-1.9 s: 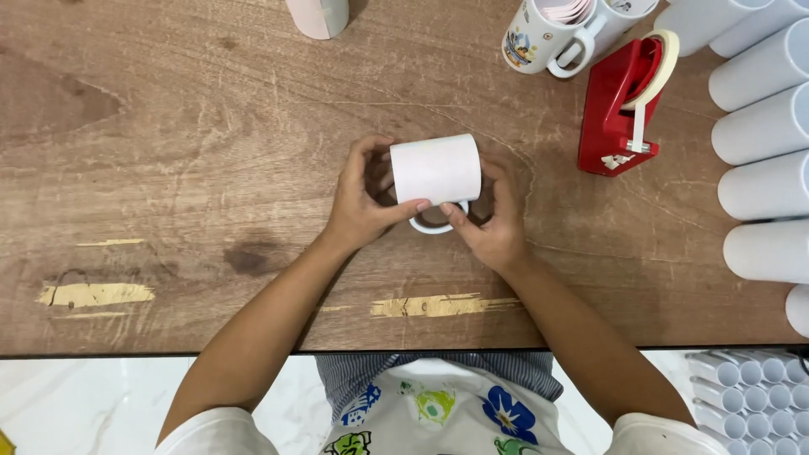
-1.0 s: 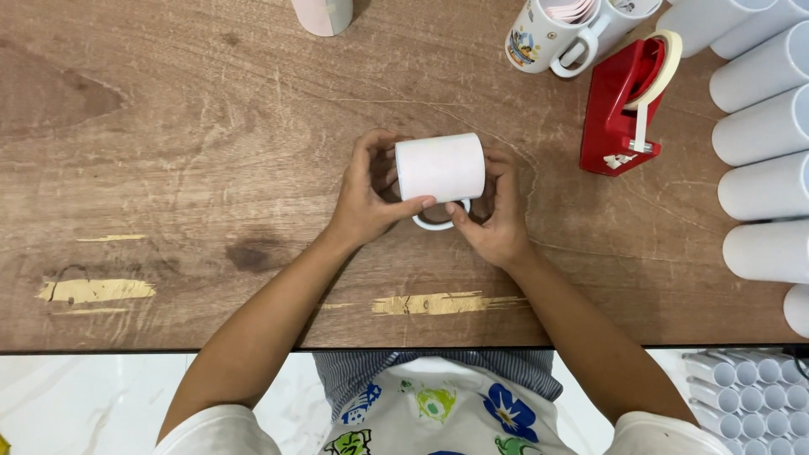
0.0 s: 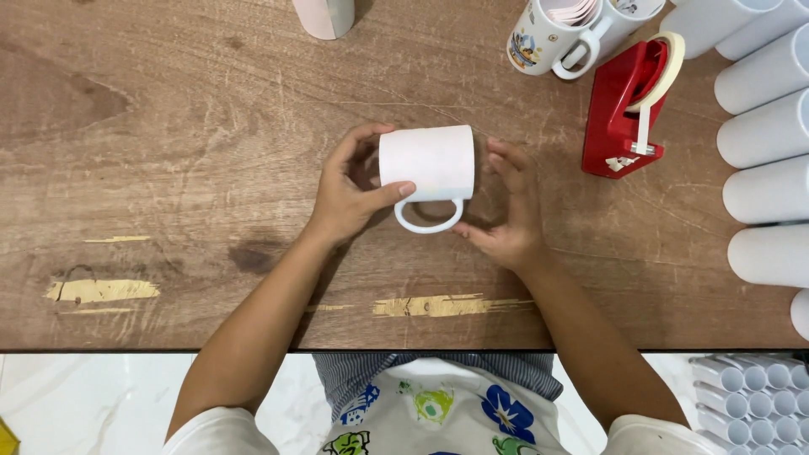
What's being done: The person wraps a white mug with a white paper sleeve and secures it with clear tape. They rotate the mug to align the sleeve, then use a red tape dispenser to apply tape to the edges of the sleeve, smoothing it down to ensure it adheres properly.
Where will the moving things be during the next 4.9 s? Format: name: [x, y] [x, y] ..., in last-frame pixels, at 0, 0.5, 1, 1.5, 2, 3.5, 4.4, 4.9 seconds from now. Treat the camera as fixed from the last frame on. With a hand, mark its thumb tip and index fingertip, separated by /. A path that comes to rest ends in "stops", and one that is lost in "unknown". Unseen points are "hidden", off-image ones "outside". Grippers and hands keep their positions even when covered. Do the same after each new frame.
white mug with taped paper sleeve: [427, 166] [437, 176] [445, 159] [440, 168] [438, 175] [400, 165] [378, 164] [320, 99]
left hand: [412, 186]/[389, 123] [388, 149]/[396, 133] [420, 187]/[402, 137] [417, 194]/[405, 141] [416, 196]/[408, 139] [341, 127]/[344, 134] [314, 123]/[331, 116] [254, 122]/[265, 109]
right hand: [448, 225]/[494, 154] [443, 219]/[473, 157] [445, 202]/[486, 152] [434, 214]/[470, 178] [444, 245]/[475, 162] [422, 120]/[412, 93] [361, 201]/[416, 130] [313, 135]/[348, 63]

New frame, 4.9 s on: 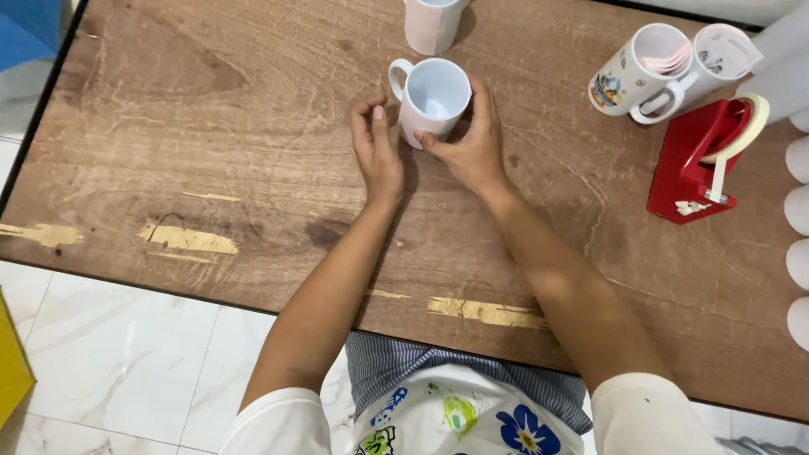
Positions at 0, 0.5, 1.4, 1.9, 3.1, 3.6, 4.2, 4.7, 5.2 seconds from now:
white mug with taped paper sleeve: [434, 101] [417, 50] [418, 44] [419, 43] [430, 52] stops
plain white mug: [800, 322] [800, 322] [800, 322] [800, 322] [800, 322] outside outside [739, 285] [520, 207]
left hand: [375, 111]/[383, 102] [392, 80]/[390, 60] [409, 79]/[398, 58] [410, 79]/[395, 56] [753, 256]/[760, 248] outside outside [751, 259]/[766, 230] [574, 194]/[546, 178]
right hand: [416, 132]/[463, 75] [400, 81]/[445, 21] [405, 80]/[451, 21] [405, 78]/[455, 19] [726, 249]/[763, 216] outside outside outside [661, 187]/[614, 160]

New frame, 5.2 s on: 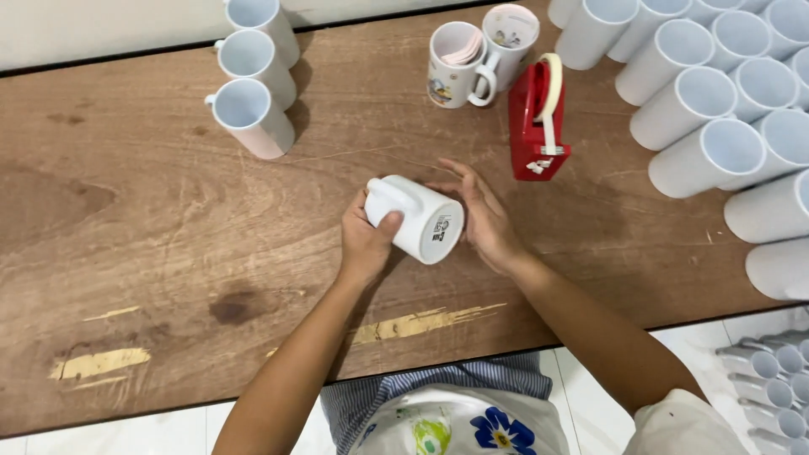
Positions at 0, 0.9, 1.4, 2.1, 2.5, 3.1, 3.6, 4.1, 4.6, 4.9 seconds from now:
plain white mug: [416, 220] [386, 204] [382, 202] [385, 201] [385, 197] [382, 195] [379, 195] stops
left hand: [407, 207]/[391, 198] [397, 227]/[389, 213] [395, 222]/[385, 210] stops
right hand: [473, 175]/[442, 161] [410, 233]/[422, 171] [406, 224]/[416, 166] [408, 220]/[418, 161] [407, 219]/[417, 156] [410, 217]/[421, 158] [408, 217]/[418, 160] [432, 179]/[432, 149] [482, 64]/[447, 55] [468, 49]/[449, 40]

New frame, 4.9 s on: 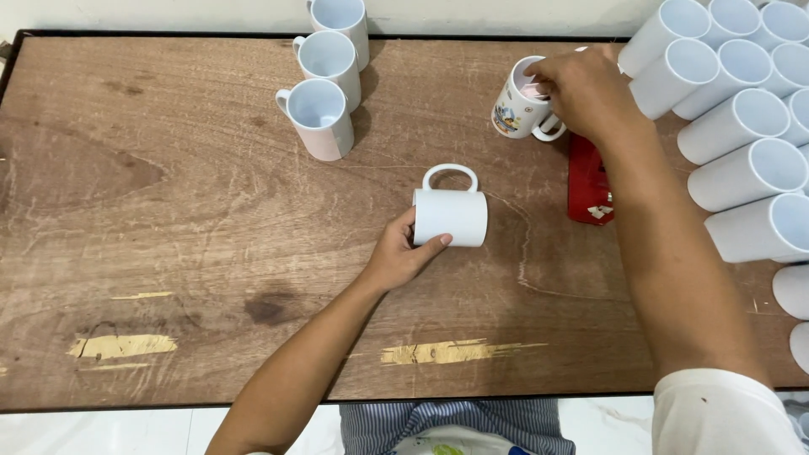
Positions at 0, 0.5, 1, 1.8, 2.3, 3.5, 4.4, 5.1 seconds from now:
pale pink paper sleeve: hidden hidden [551, 67] [537, 82] [530, 80] [453, 217] [456, 222] [456, 225]
left hand: [448, 238]/[445, 207] [448, 238]/[445, 206] [450, 239]/[448, 207] [450, 239]/[448, 209] [451, 240]/[449, 210] [443, 232]/[448, 219] [429, 222]/[439, 220] [448, 248]/[432, 193]
right hand: [548, 82]/[529, 69] [544, 82]/[542, 65] [545, 62]/[551, 45] [539, 85]/[535, 73] [536, 83]/[525, 67] [439, 254]/[433, 208] [461, 248]/[464, 206] [461, 249]/[468, 208]

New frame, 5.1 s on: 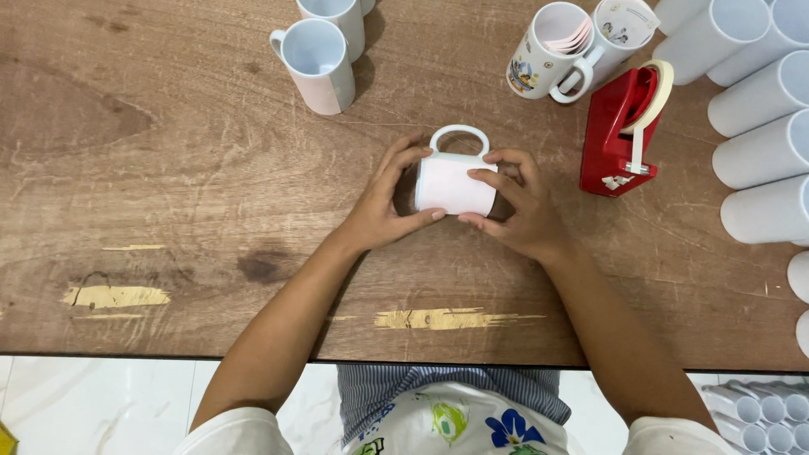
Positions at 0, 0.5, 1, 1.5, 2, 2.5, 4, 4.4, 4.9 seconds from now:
left hand: [446, 212]/[433, 151] [440, 220]/[439, 171] [441, 225]/[440, 175] [438, 225]/[439, 181] stops
right hand: [461, 214]/[471, 170] [464, 222]/[470, 178] [468, 221]/[478, 178] [468, 225]/[479, 184] [470, 223]/[477, 186] [469, 223]/[477, 184] [472, 224]/[478, 183] stops

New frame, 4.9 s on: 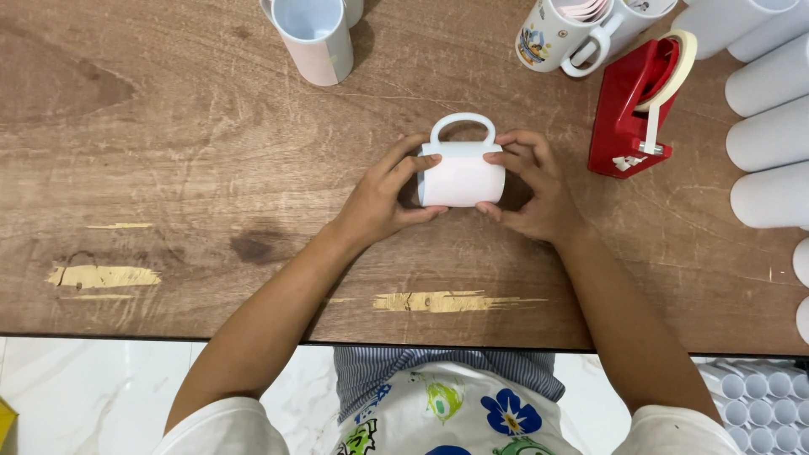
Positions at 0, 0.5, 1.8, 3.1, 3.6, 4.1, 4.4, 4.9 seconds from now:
small piece of tape: hidden hidden [658, 133] [633, 158] [638, 163] [629, 158] [590, 159] [480, 151]
right hand: [478, 205]/[487, 156] [582, 154]/[588, 143] [669, 124]/[658, 134] [635, 158]/[681, 155] [647, 173]/[679, 163] [636, 161]/[636, 149] [596, 155]/[594, 149] [479, 153]/[480, 155]

